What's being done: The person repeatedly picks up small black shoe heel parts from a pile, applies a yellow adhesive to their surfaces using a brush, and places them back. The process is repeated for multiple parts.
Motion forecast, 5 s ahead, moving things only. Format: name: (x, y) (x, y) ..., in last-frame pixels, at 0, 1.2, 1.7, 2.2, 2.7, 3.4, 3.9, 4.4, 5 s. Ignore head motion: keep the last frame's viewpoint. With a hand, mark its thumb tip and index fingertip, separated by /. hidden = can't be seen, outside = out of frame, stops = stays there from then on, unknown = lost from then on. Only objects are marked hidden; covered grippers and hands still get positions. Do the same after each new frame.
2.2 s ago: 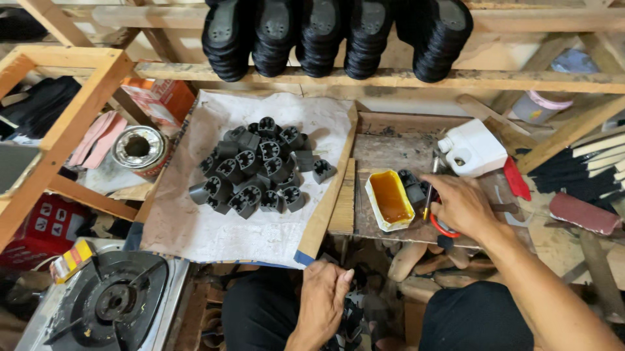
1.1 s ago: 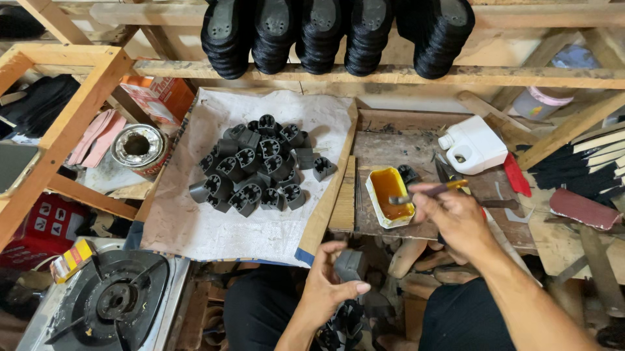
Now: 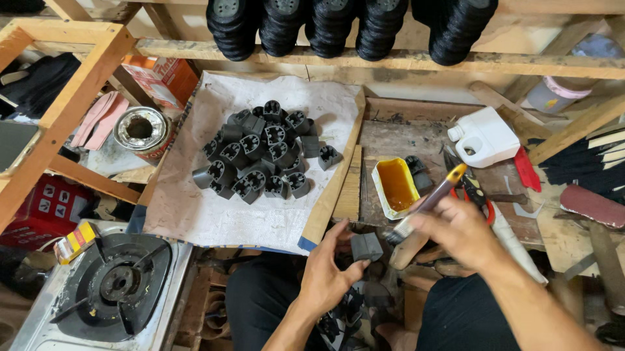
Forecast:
glue brush with yellow-tipped handle: (427, 204) (424, 229) (422, 226) (420, 221) (414, 218) (394, 279) (401, 228) (423, 257) (420, 231)
black shoe heel part: (365, 247) (358, 244) (367, 260) (367, 258) (364, 257) (338, 246) (346, 257) (339, 257) (349, 257)
left hand: (364, 265)/(345, 220) (364, 263)/(347, 228) (372, 278)/(357, 232) (369, 275)/(352, 232) (365, 272)/(346, 229) (327, 248)/(329, 236) (331, 256)/(333, 245) (331, 265)/(317, 248) (345, 271)/(321, 253)
right hand: (416, 218)/(411, 215) (407, 253)/(403, 246) (400, 246)/(399, 234) (399, 244)/(395, 235) (396, 242)/(392, 233) (371, 290)/(374, 274) (378, 247)/(377, 231) (388, 275)/(390, 261) (389, 243)/(390, 231)

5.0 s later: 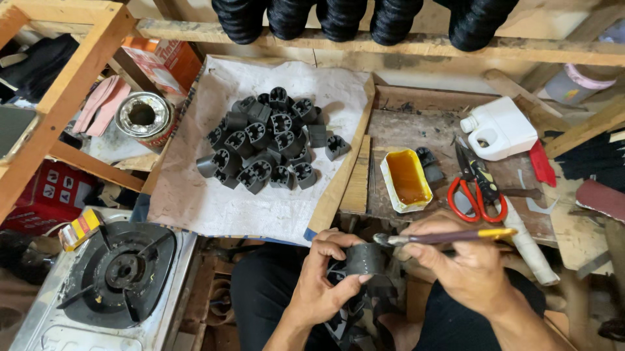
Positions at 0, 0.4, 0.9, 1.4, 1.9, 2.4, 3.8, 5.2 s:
glue brush with yellow-tipped handle: (445, 237) (449, 246) (450, 267) (460, 185) (434, 168) (458, 174) (453, 171) (443, 217)
black shoe heel part: (365, 260) (343, 224) (322, 121) (306, 123) stops
black shoe heel part: (434, 174) (434, 174) (434, 174) (434, 174) (434, 174) (445, 166) (375, 187) (387, 225)
left hand: (362, 277)/(337, 257) (344, 235)/(326, 217) (329, 137)/(322, 111) (356, 223)/(347, 211) (357, 238)/(347, 226) (399, 244)/(390, 224) (375, 200)/(369, 175) (381, 243)/(371, 199)
right hand: (411, 249)/(412, 236) (423, 262)/(422, 252) (429, 283)/(433, 268) (453, 185)/(453, 164) (437, 180)/(432, 151) (442, 178)/(451, 150) (441, 181)/(443, 182) (423, 233)/(422, 225)

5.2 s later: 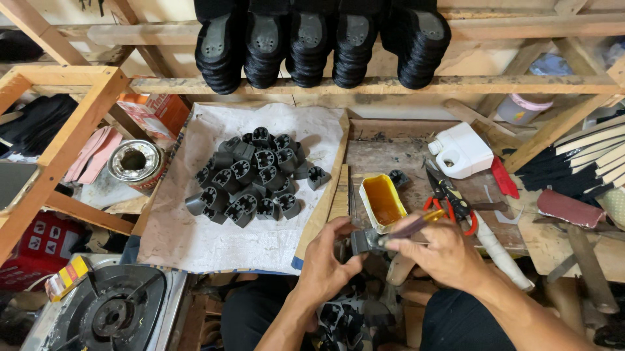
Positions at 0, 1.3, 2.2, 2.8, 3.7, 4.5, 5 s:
glue brush with yellow-tipped handle: (410, 228) (419, 195) (406, 227) (411, 233) (424, 231) (396, 276) (420, 273)
black shoe heel part: (362, 241) (347, 243) (357, 253) (349, 264) (357, 262) (329, 236) (235, 159)
left hand: (359, 258)/(346, 218) (348, 258)/(336, 222) (358, 269)/(342, 233) (347, 263)/(335, 236) (356, 278)/(331, 242) (327, 245)/(307, 228) (241, 167)/(222, 153)
right hand: (394, 245)/(394, 238) (404, 213)/(403, 211) (388, 246)/(387, 239) (387, 252)/(386, 242) (396, 248)/(396, 237) (369, 283)/(376, 268) (401, 283)/(404, 273)

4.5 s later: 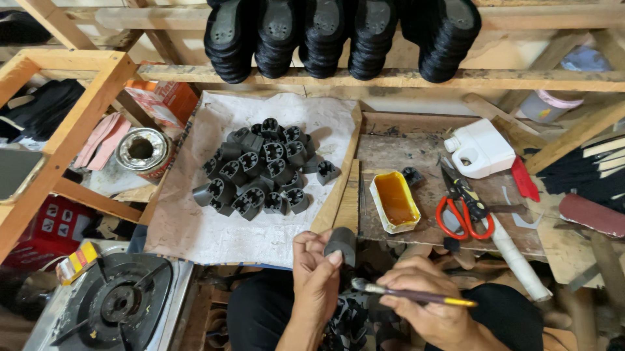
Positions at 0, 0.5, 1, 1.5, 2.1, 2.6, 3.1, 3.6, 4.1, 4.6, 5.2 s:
glue brush with yellow-tipped handle: (414, 294) (437, 286) (469, 223) (419, 173) (419, 224) (423, 196) (435, 203) (430, 232) (426, 238) (439, 227) (416, 200)
black shoe heel part: (341, 246) (242, 157) hidden hidden hidden hidden hidden hidden hidden hidden hidden
black shoe heel part: (411, 176) (411, 176) (411, 176) (411, 171) (387, 246) (364, 241) (357, 244) (379, 248) (378, 252) (367, 246) (353, 251)
left hand: (338, 255)/(316, 235) (248, 165)/(229, 149) (254, 188)/(238, 176) (335, 268)/(330, 254) (387, 262)/(386, 224) (368, 257)/(360, 231) (363, 260)/(352, 237) (379, 267)/(367, 222) (374, 271)/(365, 223) (371, 266)/(359, 230) (359, 267)/(345, 230)
right hand: (383, 300)/(391, 285) (415, 296)/(418, 285) (445, 226)/(444, 217) (423, 173)/(408, 155) (401, 240)/(395, 210) (414, 205)/(417, 203) (424, 212)/(428, 211) (407, 253)/(408, 242) (407, 260)/(404, 254) (418, 248)/(415, 241) (404, 213)/(407, 208)

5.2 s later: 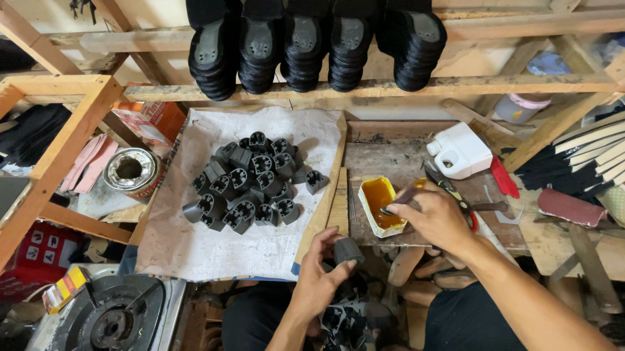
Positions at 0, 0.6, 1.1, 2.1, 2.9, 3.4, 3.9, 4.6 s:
glue brush with yellow-tipped handle: (403, 197) (397, 233) (409, 236) (411, 243) (418, 249) (408, 264) (379, 265) (399, 267)
black shoe heel part: (347, 252) (360, 250) (359, 254) (355, 254) (361, 270) (345, 266) (349, 271) (331, 246)
left hand: (353, 265)/(337, 230) (355, 264)/(346, 221) (357, 271)/(341, 226) (344, 254)/(342, 236) (360, 284)/(337, 257) (351, 280)/(325, 254) (355, 286)/(346, 233) (328, 253)/(308, 223)
right hand: (393, 210)/(396, 206) (382, 248)/(382, 240) (396, 258)/(391, 250) (385, 257)/(386, 241) (393, 265)/(392, 253) (388, 279)/(389, 268) (363, 278)/(368, 268) (375, 276)/(378, 265)

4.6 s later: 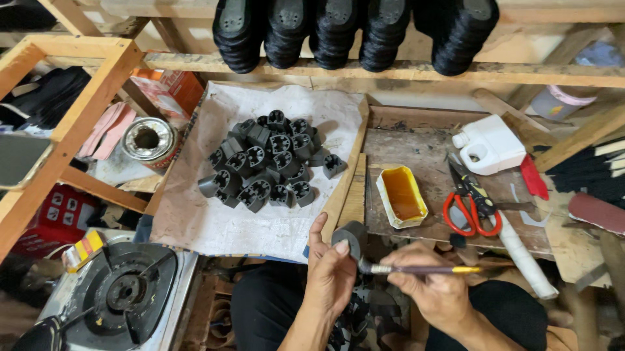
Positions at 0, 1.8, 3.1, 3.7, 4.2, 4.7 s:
glue brush with yellow-tipped handle: (422, 269) hidden (494, 184) (469, 184) (472, 180) (465, 216)
black shoe heel part: hidden hidden hidden (293, 98) (311, 88) (332, 207)
right hand: (394, 275)/(399, 264) (430, 281)/(431, 272) (476, 189)/(474, 184) (452, 188)/(452, 181) (455, 185)/(455, 178) (443, 215)/(442, 203)

